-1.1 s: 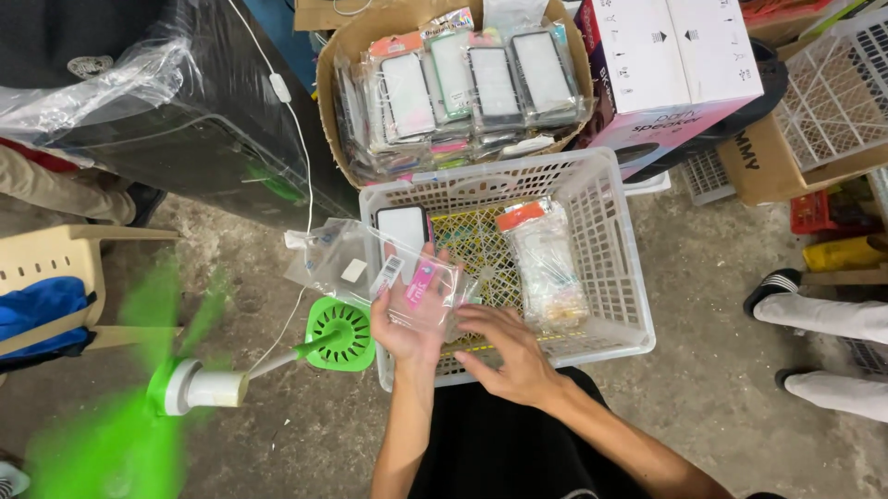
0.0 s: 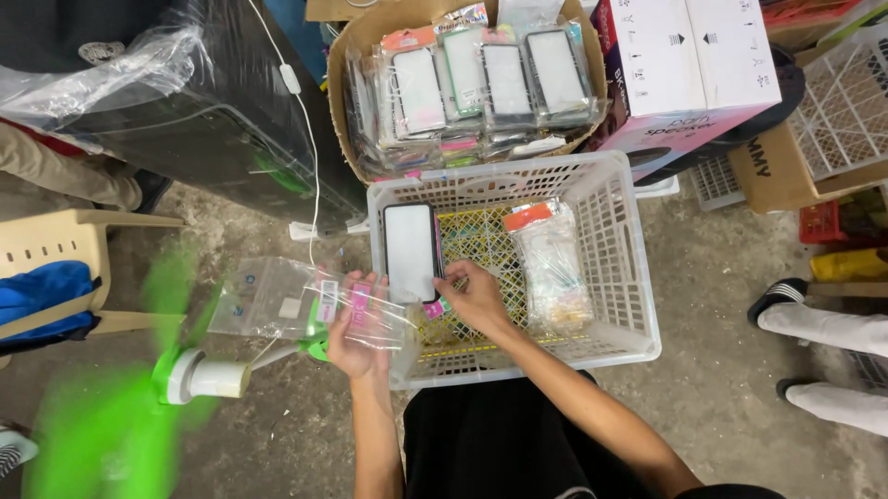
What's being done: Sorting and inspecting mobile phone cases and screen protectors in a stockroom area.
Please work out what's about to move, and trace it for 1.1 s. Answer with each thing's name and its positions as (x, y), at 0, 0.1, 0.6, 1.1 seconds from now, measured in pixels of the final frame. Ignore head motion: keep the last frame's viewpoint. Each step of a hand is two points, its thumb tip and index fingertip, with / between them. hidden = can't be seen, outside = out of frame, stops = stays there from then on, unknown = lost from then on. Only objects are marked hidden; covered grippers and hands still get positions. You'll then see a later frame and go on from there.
clear plastic bag with pink label: (311, 304) (311, 306) (304, 308) (283, 269)
black-edged screen protector: (411, 252) (410, 252) (420, 249) (457, 298)
left hand: (348, 311)/(321, 265) (349, 313)/(321, 269) (341, 312)/(314, 271) (324, 279)/(295, 228)
right hand: (436, 283)/(446, 274) (423, 282)/(441, 279) (453, 267)/(454, 266) (505, 307)/(506, 296)

